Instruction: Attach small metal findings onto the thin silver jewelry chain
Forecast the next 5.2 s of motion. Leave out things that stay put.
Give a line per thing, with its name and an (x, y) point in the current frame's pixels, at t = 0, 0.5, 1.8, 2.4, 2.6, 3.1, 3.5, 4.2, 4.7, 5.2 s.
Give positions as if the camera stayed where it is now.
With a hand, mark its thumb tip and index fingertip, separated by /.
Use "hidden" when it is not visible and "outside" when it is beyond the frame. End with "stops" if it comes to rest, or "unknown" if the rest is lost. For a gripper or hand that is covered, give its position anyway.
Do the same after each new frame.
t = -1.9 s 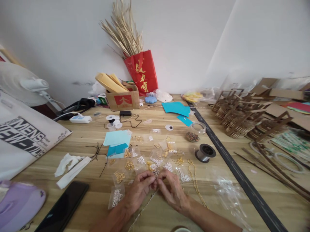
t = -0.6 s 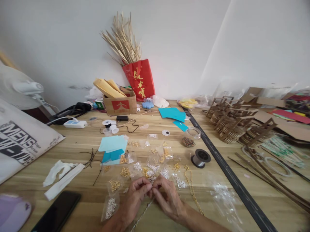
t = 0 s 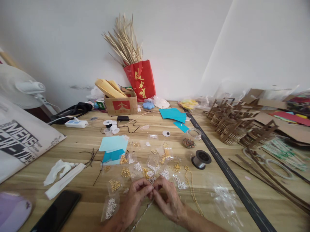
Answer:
left hand: (153, 187)/(151, 193) (153, 187)/(152, 194) (154, 189)/(152, 195) (152, 188)/(152, 194) (151, 187)/(151, 194) (151, 187)/(151, 193) (151, 185)/(150, 190) (152, 184)/(151, 188) (155, 176)/(155, 180) (159, 168)/(156, 174)
right hand: (155, 192)/(154, 194) (155, 192)/(154, 195) (156, 192)/(155, 194) (156, 192)/(155, 194) (157, 195)/(157, 199) (154, 194)/(155, 195) (153, 190)/(152, 189) (156, 185)/(154, 188) (165, 172)/(163, 175) (167, 168)/(166, 173)

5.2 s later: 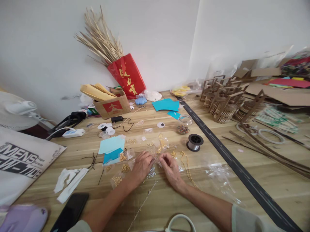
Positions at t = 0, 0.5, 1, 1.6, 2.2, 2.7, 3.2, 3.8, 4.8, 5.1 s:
left hand: (155, 158)/(154, 165) (154, 159)/(153, 164) (155, 160)/(153, 164) (154, 161)/(154, 164) (150, 168)/(148, 169) (152, 173)/(151, 174) stops
right hand: (160, 157)/(161, 162) (159, 158)/(160, 163) (159, 158)/(159, 163) (158, 158)/(159, 162) (157, 160)/(159, 164) (157, 159)/(160, 163) (155, 165)/(157, 169) (156, 173)/(156, 177) stops

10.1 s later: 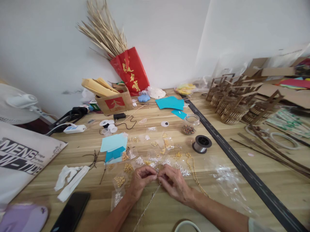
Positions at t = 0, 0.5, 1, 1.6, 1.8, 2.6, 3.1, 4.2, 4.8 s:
thin silver jewelry chain: (146, 208) (146, 208) (146, 208) (145, 209) (145, 210) (141, 214) hidden (146, 207) (145, 210)
left hand: (157, 177)/(155, 176) (158, 178)/(156, 177) (158, 177)/(156, 179) (158, 176)/(156, 179) (157, 175)/(155, 178) (160, 179)/(160, 182) (170, 189)/(174, 189) (156, 166)/(157, 168) (154, 165)/(155, 167)
right hand: (160, 178)/(159, 180) (158, 181)/(158, 180) (157, 181)/(159, 181) (158, 179)/(158, 179) (158, 177)/(158, 179) (160, 169)/(163, 171) (162, 168)/(164, 171) (161, 173)/(162, 176) (157, 181)/(157, 185)

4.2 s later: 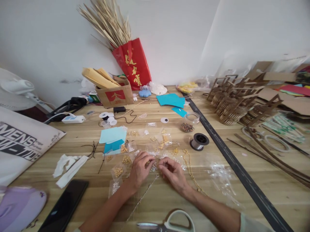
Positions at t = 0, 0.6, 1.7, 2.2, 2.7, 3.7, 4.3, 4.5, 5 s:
right hand: (159, 166)/(159, 169) (155, 173)/(154, 176) (156, 171)/(156, 176) (157, 170)/(158, 174) (158, 170)/(158, 174) (157, 169)/(158, 173) (160, 162)/(162, 166) (163, 157)/(165, 161) (165, 155)/(166, 160)

